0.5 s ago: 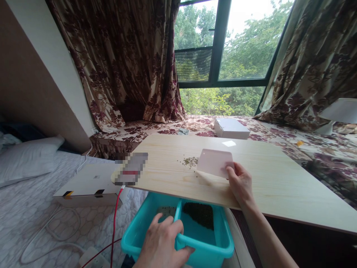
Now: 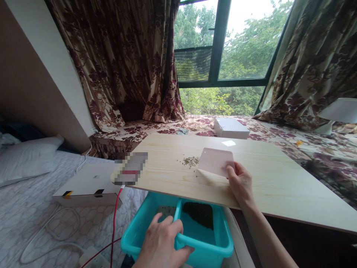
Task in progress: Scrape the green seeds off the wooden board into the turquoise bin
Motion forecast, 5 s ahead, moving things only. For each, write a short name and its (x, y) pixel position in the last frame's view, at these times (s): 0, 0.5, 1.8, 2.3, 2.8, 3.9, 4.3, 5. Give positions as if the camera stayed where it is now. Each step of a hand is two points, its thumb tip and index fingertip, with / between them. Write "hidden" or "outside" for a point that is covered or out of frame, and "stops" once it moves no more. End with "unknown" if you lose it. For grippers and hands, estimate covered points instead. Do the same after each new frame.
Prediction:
translucent white plastic scraper: (216, 162) (217, 163) (204, 170) (200, 171) (202, 170) (207, 162) (206, 163) (203, 182)
turquoise two-compartment bin: (177, 228) (177, 227) (171, 225) (167, 225) stops
left hand: (182, 243)/(181, 240) (182, 243)/(180, 240) (178, 233)/(173, 234) (175, 230)/(170, 232) (177, 232)/(171, 232) (178, 234)/(173, 233) (176, 232)/(172, 233) (174, 232)/(171, 232)
right hand: (228, 166)/(224, 164) (230, 166)/(226, 165) (217, 169)/(216, 170) (213, 172)/(211, 171) (216, 170)/(213, 169) (217, 164)/(216, 163) (217, 164)/(216, 163) (217, 176)/(214, 176)

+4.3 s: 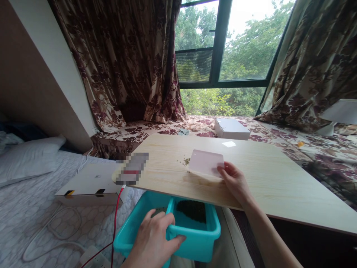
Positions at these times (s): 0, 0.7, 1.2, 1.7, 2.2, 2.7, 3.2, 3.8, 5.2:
translucent white plastic scraper: (206, 164) (204, 182) (223, 162) (214, 160) (210, 161) (209, 163) (208, 164) (205, 173) (213, 177)
turquoise two-compartment bin: (168, 225) (167, 225) (183, 233) (183, 233) (183, 233) (181, 231) (179, 229) (176, 228) (200, 225)
left hand: (176, 232)/(172, 233) (175, 232)/(171, 232) (190, 258)/(185, 246) (191, 260)/(184, 245) (189, 258)/(184, 245) (186, 252)/(182, 244) (182, 246)/(180, 243) (178, 244)/(178, 241) (193, 235)/(202, 235)
right hand: (217, 165)/(216, 164) (217, 177)/(214, 176) (233, 164)/(232, 162) (224, 161)/(223, 160) (219, 161)/(219, 161) (219, 163)/(218, 162) (218, 164)/(217, 164) (218, 172)/(215, 172) (223, 182)/(222, 181)

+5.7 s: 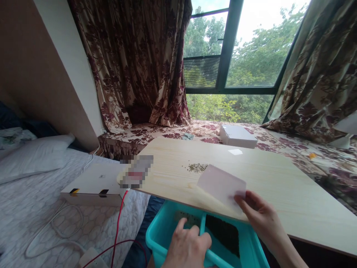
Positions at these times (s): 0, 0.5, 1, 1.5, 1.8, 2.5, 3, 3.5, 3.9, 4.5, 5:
translucent white plastic scraper: (222, 187) (221, 176) (212, 179) (220, 177) (223, 169) (198, 189) (223, 166) (221, 168) (221, 171) (223, 171) (224, 172)
turquoise two-compartment bin: (202, 240) (202, 240) (202, 240) (196, 240) (185, 237) (185, 236) (181, 234) stops
left hand: (214, 264)/(205, 248) outside/(205, 252) outside/(206, 252) outside/(198, 251) (190, 255)/(187, 249) (192, 254)/(190, 246) (184, 251)/(184, 247) stops
right hand: (233, 196)/(232, 193) (230, 181)/(230, 180) (222, 183)/(222, 183) (231, 183)/(230, 182) (234, 174)/(232, 171) (211, 192)/(208, 191) (233, 168)/(232, 167) (232, 171)/(231, 170) (232, 174)/(230, 172) (235, 175)/(233, 172) (237, 175)/(234, 172)

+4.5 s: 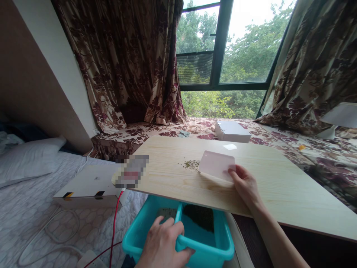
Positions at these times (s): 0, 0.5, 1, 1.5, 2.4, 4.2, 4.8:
translucent white plastic scraper: (218, 166) (219, 166) (218, 167) (217, 167) (216, 168) (210, 198) (220, 167)
turquoise two-compartment bin: (178, 230) (179, 230) (179, 230) (179, 230) (178, 229) (175, 224) hidden
right hand: (229, 169)/(227, 167) (231, 169)/(229, 166) (230, 169)/(228, 166) (228, 169)/(226, 167) (229, 170)/(227, 167) (224, 191)/(223, 194) (233, 170)/(230, 168)

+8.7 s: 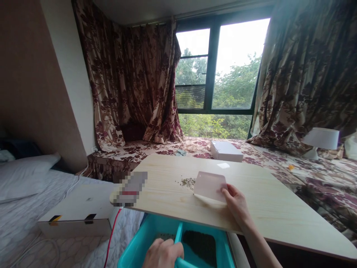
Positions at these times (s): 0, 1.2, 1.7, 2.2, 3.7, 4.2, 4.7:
turquoise two-compartment bin: (178, 244) (175, 246) (178, 243) (178, 241) hidden (172, 240) (171, 239)
left hand: (183, 265)/(179, 263) outside/(178, 258) (179, 261)/(180, 259) (174, 254)/(181, 258) unknown
right hand: (222, 187)/(219, 186) (225, 192)/(222, 191) (219, 184)/(216, 184) stops

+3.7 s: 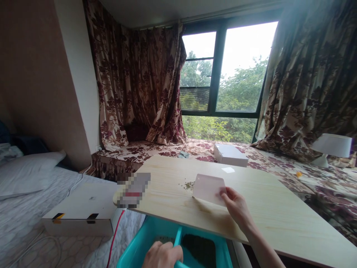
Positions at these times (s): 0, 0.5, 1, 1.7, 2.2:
translucent white plastic scraper: (209, 189) (210, 188) (211, 189) (208, 193) (203, 195)
right hand: (221, 191)/(218, 190) (222, 189)/(219, 189) (222, 191)/(220, 190) (220, 194)/(217, 194) (215, 195)/(213, 197)

